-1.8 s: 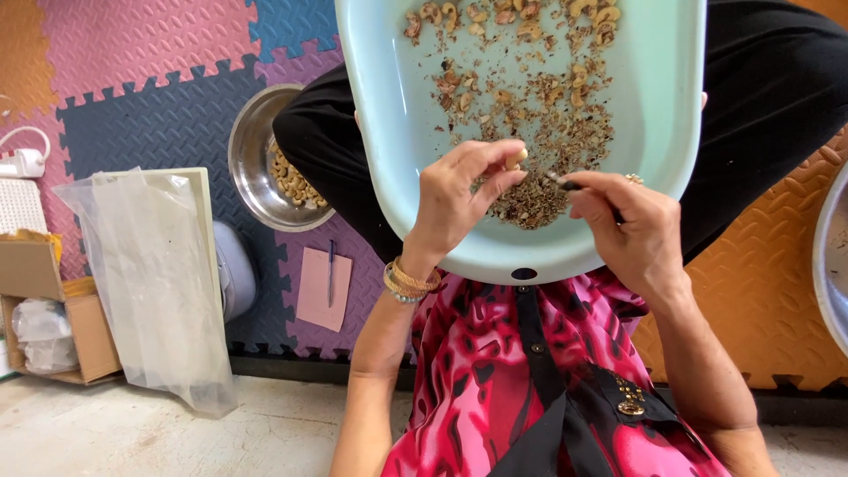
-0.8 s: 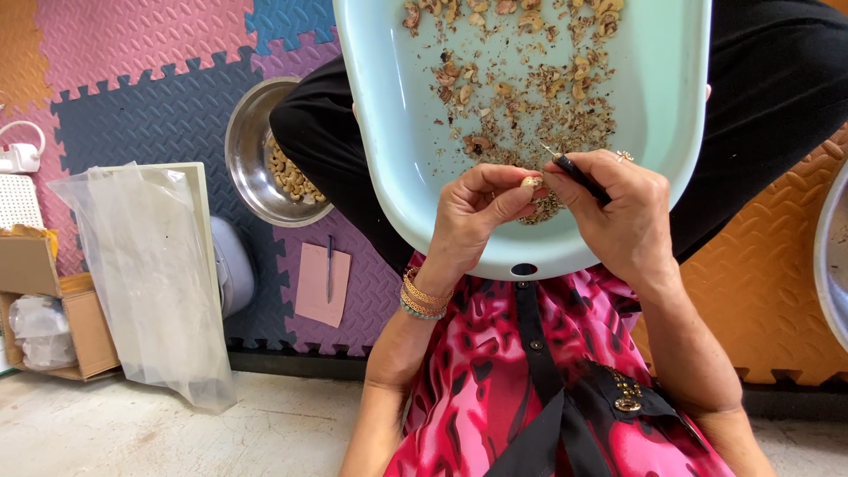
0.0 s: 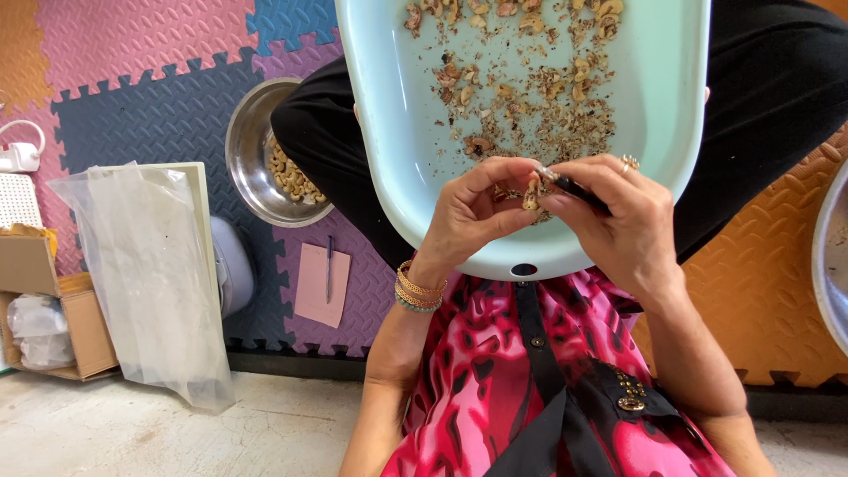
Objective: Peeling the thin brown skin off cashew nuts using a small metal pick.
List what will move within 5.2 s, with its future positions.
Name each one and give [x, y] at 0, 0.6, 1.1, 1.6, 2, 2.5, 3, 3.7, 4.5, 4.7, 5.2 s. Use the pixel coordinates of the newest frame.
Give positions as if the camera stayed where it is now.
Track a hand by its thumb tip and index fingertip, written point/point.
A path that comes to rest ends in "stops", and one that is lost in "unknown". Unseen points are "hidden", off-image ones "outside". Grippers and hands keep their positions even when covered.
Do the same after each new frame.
small metal pick with black handle: [564, 184] [556, 214] [556, 211] [558, 210] [555, 214] [560, 205] [562, 205] [555, 208] [556, 205] [554, 206] [560, 199]
left hand: [534, 218]/[532, 171] [528, 212]/[527, 172] [528, 218]/[528, 179] [523, 217]/[526, 179] [523, 215]/[526, 175] [523, 218]/[529, 182] [517, 215]/[530, 185] [515, 211]/[531, 182] stops
right hand: [546, 192]/[549, 174] [570, 217]/[556, 207] [563, 213]/[553, 203] [574, 213]/[557, 212] [567, 216]/[555, 208] [575, 209]/[561, 200] [580, 205]/[562, 207] [569, 203]/[552, 217] [564, 209]/[557, 197] [566, 208]/[557, 198] [572, 203]/[558, 198]

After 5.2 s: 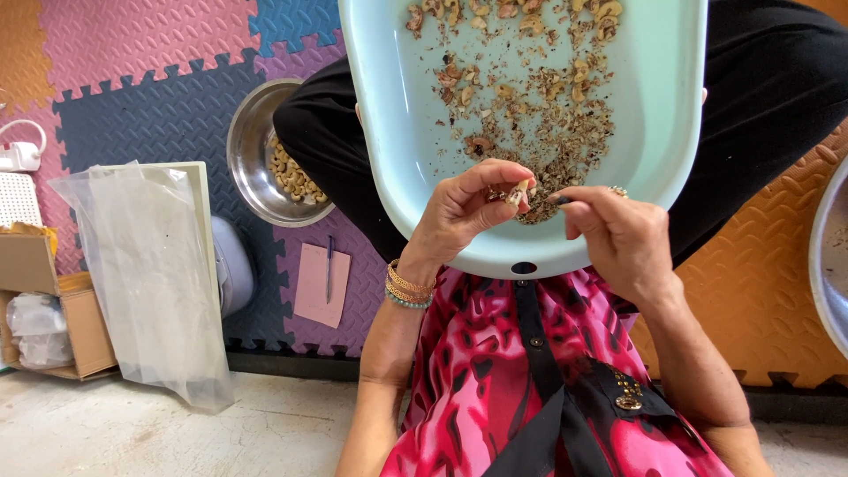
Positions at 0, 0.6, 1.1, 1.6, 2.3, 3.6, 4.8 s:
cashew nut: [518, 193] [519, 196] [519, 197] [516, 192] [514, 183] [514, 179] [516, 175]
left hand: [514, 209]/[524, 173] [516, 208]/[524, 174] [514, 208]/[525, 176] [512, 206]/[523, 172] [510, 201]/[511, 162] stops
right hand: [572, 203]/[558, 199] [572, 206]/[558, 201] [574, 203]/[554, 208] [567, 210]/[558, 201] [565, 207]/[558, 196] [553, 201]/[549, 191] [550, 199]/[544, 191]

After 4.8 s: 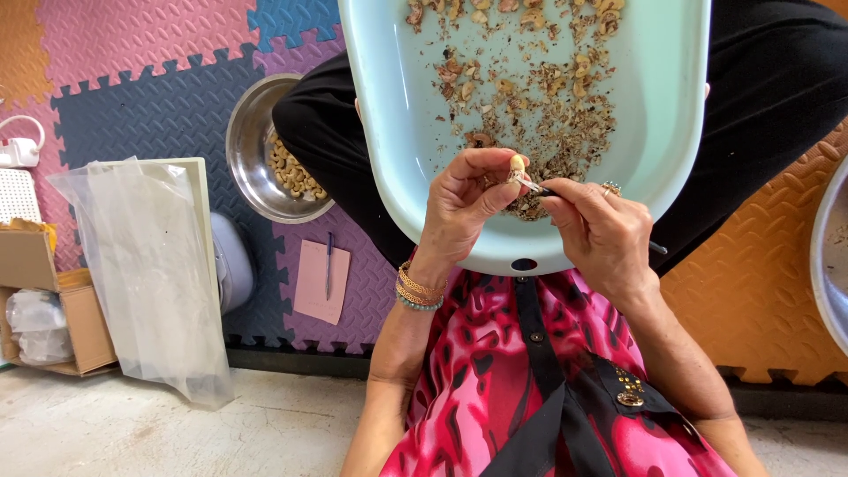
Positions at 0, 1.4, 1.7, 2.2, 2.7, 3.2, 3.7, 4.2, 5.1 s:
small metal pick with black handle: [547, 192] [549, 193] [562, 189] [554, 194] [563, 184] [558, 197] [550, 206] [548, 208] [543, 200]
left hand: [517, 190]/[510, 157] [515, 195]/[517, 161] [517, 199]/[516, 161] [523, 204]/[517, 165] [519, 198]/[515, 160] [525, 210]/[519, 167] stops
right hand: [551, 194]/[545, 186] [552, 194]/[550, 183] [567, 190]/[558, 183] [559, 194]/[554, 182] [565, 190]/[563, 177] [563, 196]/[557, 189] [558, 205]/[552, 197] [556, 207]/[551, 199] [547, 201]/[543, 193]

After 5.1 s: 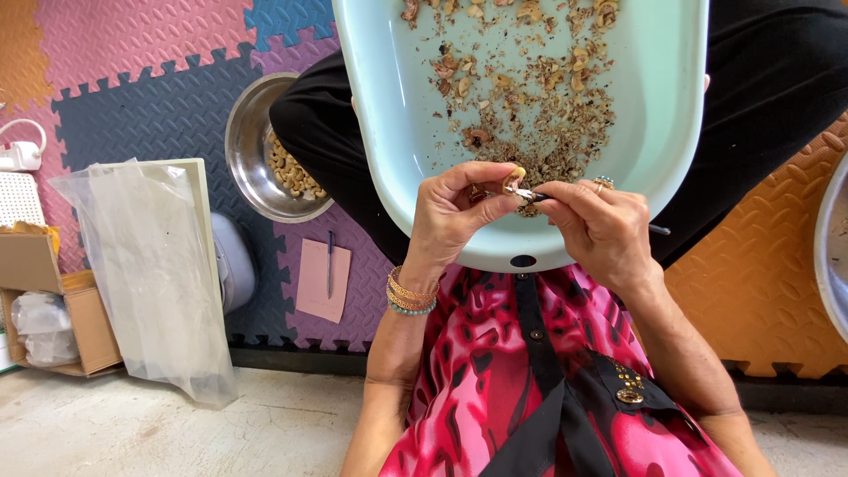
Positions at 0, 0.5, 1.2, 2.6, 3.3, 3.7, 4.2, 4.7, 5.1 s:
left hand: [518, 203]/[509, 167] [516, 205]/[507, 169] [506, 202]/[509, 170] [511, 197]/[509, 161] [505, 202]/[508, 168] [500, 204]/[505, 171] [506, 199]/[509, 167] stops

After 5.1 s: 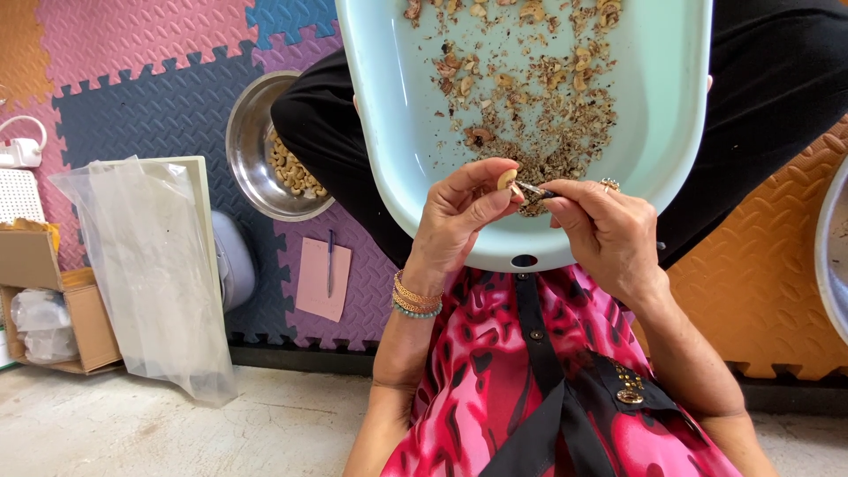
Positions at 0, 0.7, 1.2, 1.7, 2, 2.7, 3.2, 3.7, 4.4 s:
cashew nut: [509, 183] [530, 195] [528, 201] [527, 197] [533, 197] [531, 185] [523, 182] stops
small metal pick with black handle: [547, 195] [574, 193] [564, 196] [567, 193] [570, 193] [578, 188] [553, 204] stops
left hand: [505, 195]/[507, 164] [524, 205]/[518, 193] [526, 219]/[520, 178] [541, 212]/[539, 171] [540, 213]/[542, 170] [531, 202]/[531, 163] [527, 198]/[521, 156] stops
right hand: [554, 196]/[545, 187] [546, 187]/[546, 184] [539, 190]/[543, 183] [537, 189]/[541, 180] [542, 188]/[546, 179] [545, 186]/[547, 179] [559, 208]/[549, 191] [559, 207]/[549, 197] [551, 205]/[549, 193]

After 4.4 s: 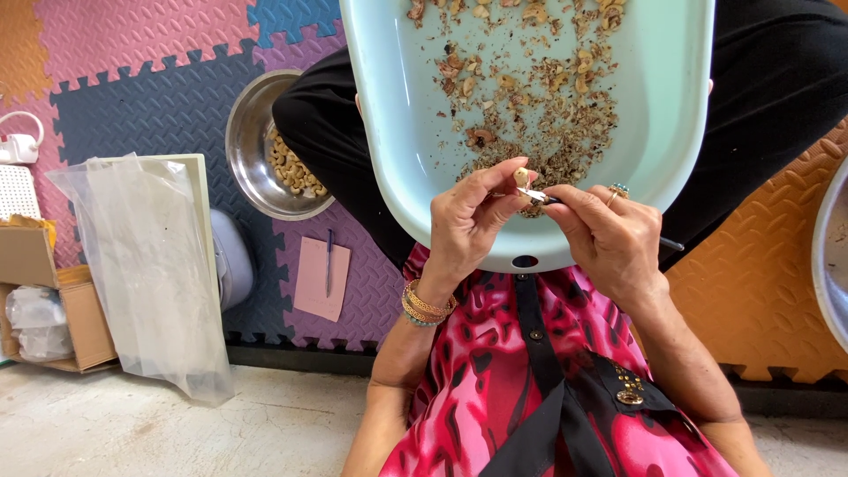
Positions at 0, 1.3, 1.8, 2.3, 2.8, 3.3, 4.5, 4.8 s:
small metal pick with black handle: [551, 201] [547, 206] [549, 201] [562, 188] [551, 199] [550, 198] [556, 184] [551, 200]
left hand: [529, 199]/[521, 158] [524, 199]/[514, 158] [522, 201]/[521, 161] [514, 200]/[522, 166] [523, 204]/[523, 162] [522, 198]/[518, 154] [510, 207]/[526, 178] [514, 198]/[518, 158]
right hand: [553, 204]/[551, 191] [553, 208]/[544, 198] [553, 206]/[547, 190] [563, 193]/[557, 179] [554, 202]/[549, 188] [552, 201]/[546, 186] [560, 189]/[558, 171] [555, 202]/[550, 190]

